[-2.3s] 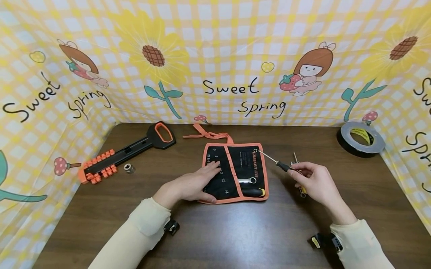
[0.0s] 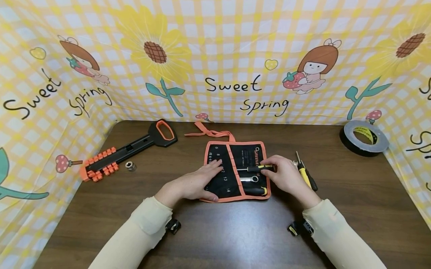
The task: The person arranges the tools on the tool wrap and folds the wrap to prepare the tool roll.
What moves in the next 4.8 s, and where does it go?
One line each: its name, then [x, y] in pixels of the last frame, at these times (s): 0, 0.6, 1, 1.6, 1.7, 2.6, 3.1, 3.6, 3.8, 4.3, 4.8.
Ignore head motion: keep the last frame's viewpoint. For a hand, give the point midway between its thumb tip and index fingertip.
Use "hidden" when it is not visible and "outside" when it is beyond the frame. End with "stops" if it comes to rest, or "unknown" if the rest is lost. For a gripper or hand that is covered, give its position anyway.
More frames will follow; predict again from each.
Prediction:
right hand: [254, 166] [248, 167] [254, 167] [252, 168] [252, 167] [250, 167] [249, 166] [252, 165] [259, 164] [280, 166] [296, 173]

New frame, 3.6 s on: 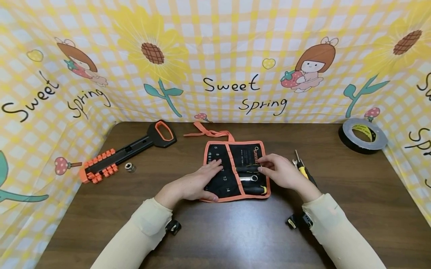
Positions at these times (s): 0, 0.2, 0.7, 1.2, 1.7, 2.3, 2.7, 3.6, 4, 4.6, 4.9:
yellow-handled screwdriver: [302, 170] [302, 170] [302, 170] [302, 170] [308, 173] [303, 172] [301, 171] [297, 160] [281, 160] [269, 162] [263, 160]
right hand: [251, 164] [258, 164] [279, 165] [295, 172] [297, 181] [295, 182] [296, 182] [295, 170] [284, 165] [272, 161] [266, 159]

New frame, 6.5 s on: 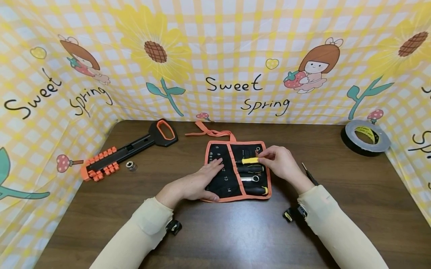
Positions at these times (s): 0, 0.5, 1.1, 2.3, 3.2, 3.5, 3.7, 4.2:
right hand: [251, 158] [248, 157] [245, 157] [259, 157] [301, 171] [307, 182] stops

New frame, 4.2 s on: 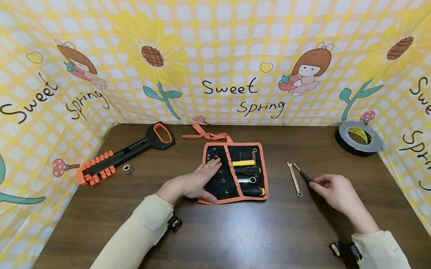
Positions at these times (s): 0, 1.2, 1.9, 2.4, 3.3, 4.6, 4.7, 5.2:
small black screwdriver: [306, 177] [278, 160] [257, 156] [249, 156] [239, 157] [236, 157] [237, 156] [241, 157]
right hand: [303, 184] [276, 163] [257, 157] [250, 155] [237, 153] [231, 154] [233, 153] [250, 154]

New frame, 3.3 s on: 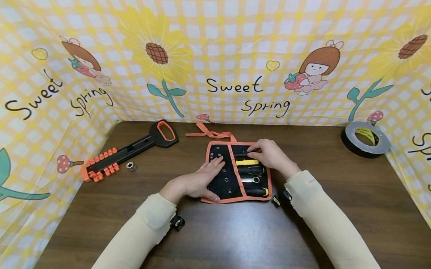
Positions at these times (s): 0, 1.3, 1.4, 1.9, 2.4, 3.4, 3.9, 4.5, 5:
small silver wrench: [301, 184] [301, 184] [301, 184] [301, 184] [301, 184] [300, 180] [299, 178] [293, 165] [279, 157]
right hand: [240, 152] [235, 153] [237, 152] [254, 154] [274, 162] [290, 179] [290, 182] [287, 170] [275, 159]

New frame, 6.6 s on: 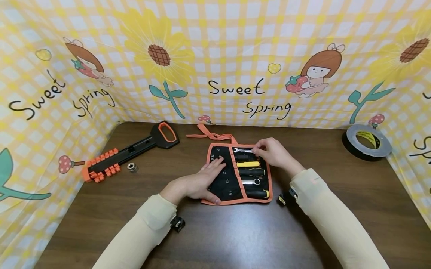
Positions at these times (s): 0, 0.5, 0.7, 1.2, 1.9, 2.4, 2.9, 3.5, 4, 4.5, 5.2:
left hand: [218, 180] [218, 180] [219, 181] [218, 181] [218, 180] [219, 181] [218, 180] [218, 181] [215, 182] [207, 197] [204, 188]
right hand: [246, 151] [242, 150] [239, 149] [245, 150] [245, 150] [241, 150] [238, 149] [239, 148] [255, 157] [258, 183] [255, 193]

